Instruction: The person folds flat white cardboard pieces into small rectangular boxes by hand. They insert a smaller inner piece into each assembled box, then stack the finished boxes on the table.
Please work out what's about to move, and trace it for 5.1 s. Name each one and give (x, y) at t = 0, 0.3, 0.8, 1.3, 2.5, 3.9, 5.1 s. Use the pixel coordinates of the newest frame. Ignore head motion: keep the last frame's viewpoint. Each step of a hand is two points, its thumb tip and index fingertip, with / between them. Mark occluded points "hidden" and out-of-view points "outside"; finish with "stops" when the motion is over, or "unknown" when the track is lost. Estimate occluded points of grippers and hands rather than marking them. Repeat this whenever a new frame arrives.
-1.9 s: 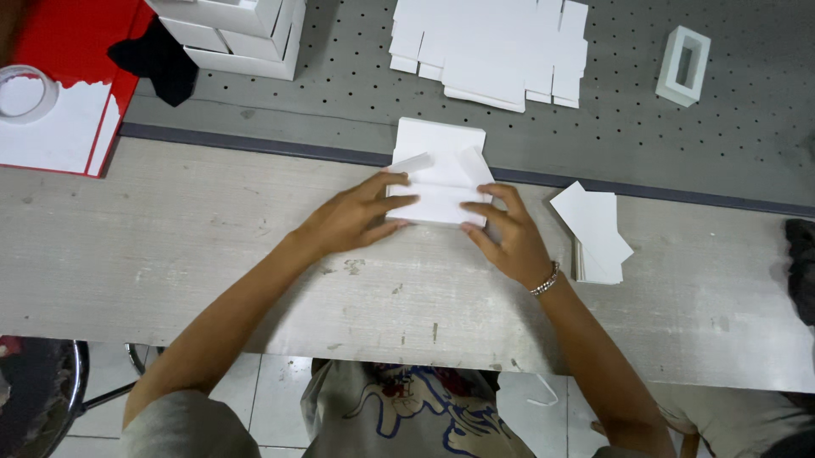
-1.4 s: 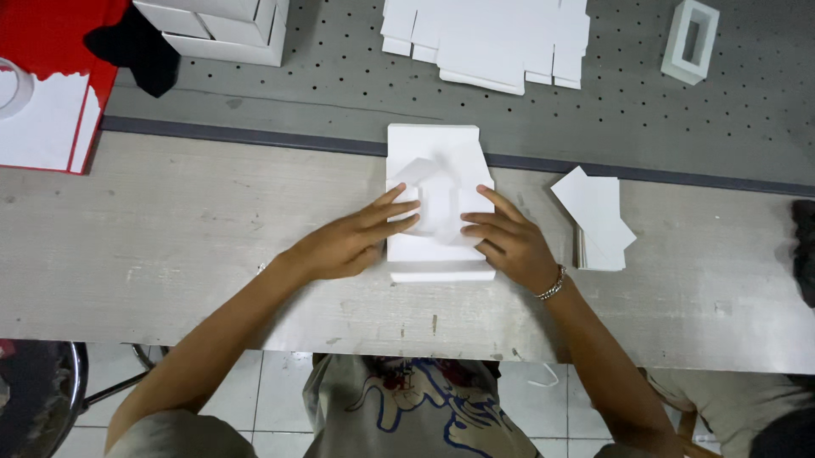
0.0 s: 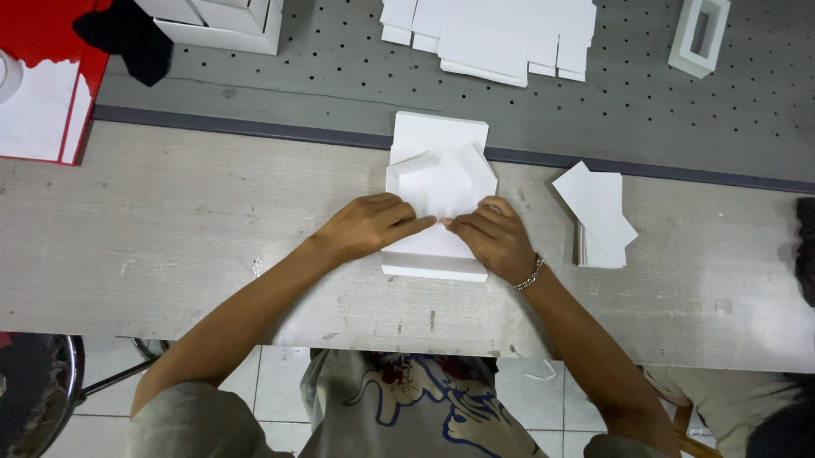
white folded cardboard box: (439, 197) (438, 198) (438, 197) (438, 198) (442, 187) (446, 180) (447, 183)
left hand: (411, 219)/(424, 221) (414, 222)/(425, 224) (415, 220)/(421, 225) (415, 220)/(418, 226) (390, 233)/(421, 224) (402, 220)/(400, 210) (432, 241)/(437, 245)
right hand: (451, 227)/(446, 226) (448, 225)/(446, 223) (453, 225)/(445, 222) (453, 227)/(446, 223) (473, 234)/(453, 226) (453, 226)/(466, 224) (466, 238)/(459, 228)

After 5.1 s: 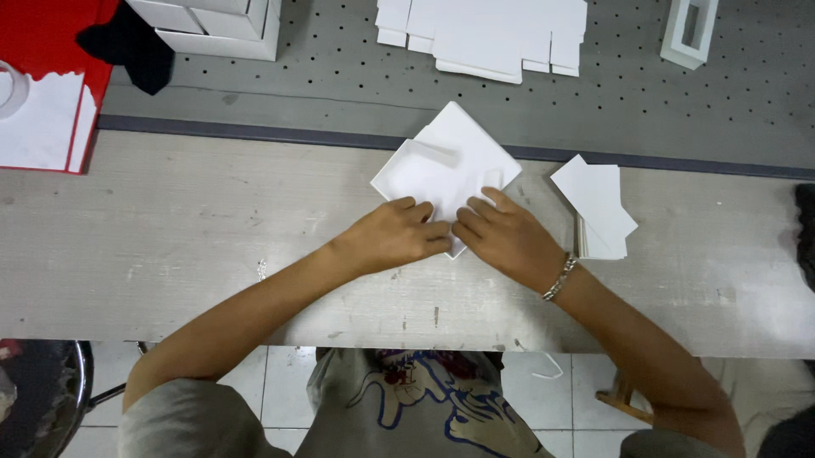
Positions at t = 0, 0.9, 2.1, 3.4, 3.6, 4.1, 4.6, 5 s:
white folded cardboard box: (446, 181) (446, 161) (410, 183) (417, 192) (415, 190) (420, 197) (437, 221) (430, 239)
left hand: (432, 238)/(437, 242) (433, 214)/(434, 204) (406, 251)/(405, 239) (410, 280)/(418, 253) (422, 279)/(422, 256) (429, 270)/(426, 251) (417, 285)/(409, 261) (410, 283)/(402, 268)
right hand: (466, 235)/(458, 225) (460, 228)/(457, 217) (413, 254)/(425, 239) (424, 259)/(433, 245) (427, 259)/(435, 243) (438, 265)/(433, 232) (447, 276)/(448, 261) (481, 237)/(467, 217)

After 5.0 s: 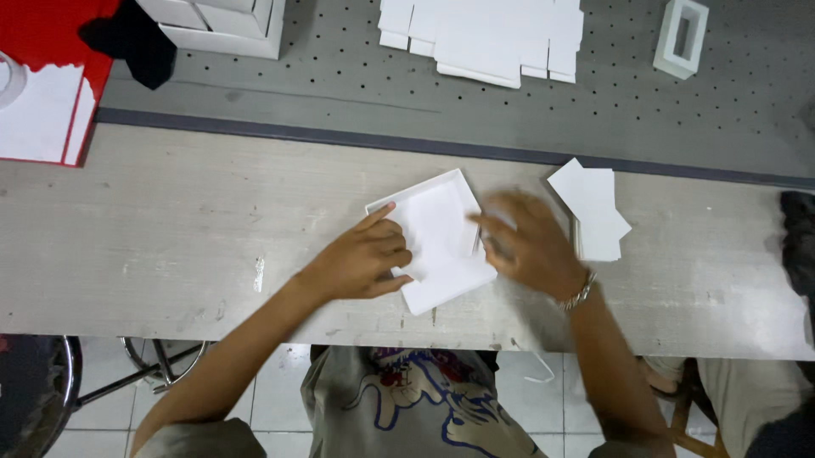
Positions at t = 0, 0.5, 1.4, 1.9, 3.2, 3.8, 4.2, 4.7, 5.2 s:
white folded cardboard box: (430, 238) (417, 233) (417, 231) (415, 230) (428, 211) (430, 210) (428, 208) (427, 217) (424, 216)
left hand: (410, 281)/(402, 266) (403, 237)/(407, 230) (401, 232)/(406, 229) (367, 253)/(401, 235) (392, 242)/(392, 227) (388, 229)/(387, 232) (416, 236)/(417, 234) (410, 239)/(413, 239) (406, 235)/(410, 236)
right hand: (480, 236)/(467, 216) (435, 236)/(438, 233) (434, 236)/(431, 228) (463, 280)/(427, 229) (445, 241)/(446, 225) (432, 238)/(440, 233) (430, 244)/(433, 233) (460, 259)/(455, 250) (457, 262)/(455, 259)

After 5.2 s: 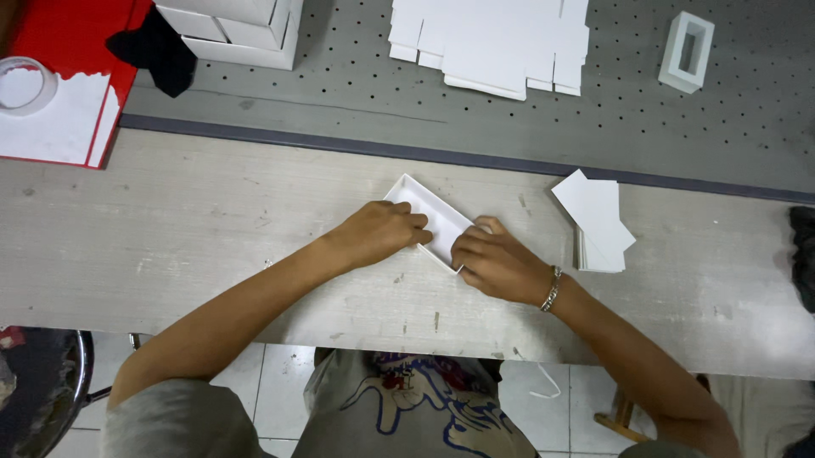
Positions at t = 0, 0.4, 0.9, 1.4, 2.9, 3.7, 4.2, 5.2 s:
white folded cardboard box: (429, 224) (429, 225) (428, 225) (423, 219) (440, 229) (435, 232) (435, 232) (442, 239)
left hand: (410, 242)/(414, 244) (409, 245)/(414, 244) (409, 246)/(412, 243) (419, 254)/(415, 247) (396, 257)/(405, 260) (401, 297)/(402, 273) (409, 296)/(412, 269) (407, 272)/(418, 248)
right hand: (461, 270)/(459, 268) (460, 273)/(454, 268) (455, 279)/(449, 266) (435, 249)/(434, 238) (424, 271)/(430, 264) (423, 281)/(431, 272) (418, 279)/(429, 270) (607, 233)/(649, 235)

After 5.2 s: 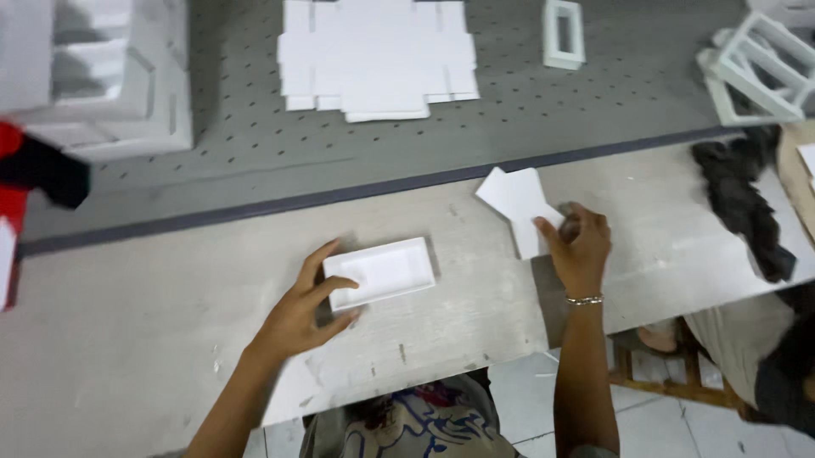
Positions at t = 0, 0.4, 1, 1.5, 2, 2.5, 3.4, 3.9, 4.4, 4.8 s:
white folded cardboard box: (378, 274) (383, 272) (422, 259) (417, 267) (414, 265) (414, 265) (409, 269) (409, 272) (409, 267) (403, 283)
white rectangular card liner: (521, 205) (537, 207) (471, 256) (425, 264) (422, 266) (421, 264) (420, 268) (420, 271) (411, 268) (400, 284)
left hand: (353, 316)/(356, 289) (352, 311)/(363, 279) (395, 306)/(387, 242) (387, 315)/(382, 250) (384, 313)/(381, 248) (385, 314)/(382, 248) (433, 271)/(452, 276) (428, 274)/(447, 279) (400, 328)/(394, 284) (362, 310)/(364, 297)
right hand: (532, 219)/(572, 208) (567, 215)/(574, 217) (513, 240)/(517, 262) (452, 242)/(469, 265) (444, 244)/(462, 266) (435, 254)/(463, 260) (464, 252)/(456, 237) (463, 249)/(453, 238) (448, 283)/(447, 267) (435, 327)/(436, 305)

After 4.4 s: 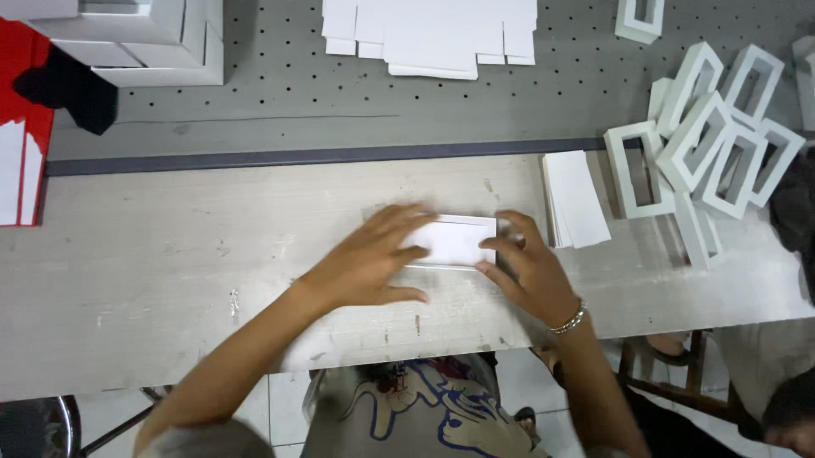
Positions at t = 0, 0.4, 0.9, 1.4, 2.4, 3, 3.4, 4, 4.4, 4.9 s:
white folded cardboard box: (444, 242) (435, 257) (428, 255) (435, 254) (435, 249) (439, 246) (439, 246) (439, 246) (439, 246) (429, 242)
white rectangular card liner: (447, 243) (432, 258) (424, 256) (431, 254) (448, 251) (442, 243) (442, 243) (442, 243) (442, 243) (428, 238)
white foam frame insert: (695, 140) (695, 140) (695, 140) (695, 140) outside (491, 214) (455, 211) (453, 241) (437, 236) (424, 234)
left hand: (429, 303)/(426, 257) (389, 279)/(393, 266) (389, 281)/(395, 230) (394, 285)/(399, 232) (393, 285)/(396, 214) (407, 222)/(407, 185) (455, 292)/(465, 300) (420, 274)/(416, 200) (402, 278)/(405, 217) (398, 277)/(399, 214)
right hand: (481, 263)/(482, 246) (460, 306)/(464, 284) (409, 318)/(393, 265) (396, 303)/(388, 249) (705, 184)/(705, 177) (530, 243)/(516, 216) (504, 270)/(484, 211) (479, 280)/(479, 215) (462, 276)/(461, 219) (465, 257)/(458, 217)

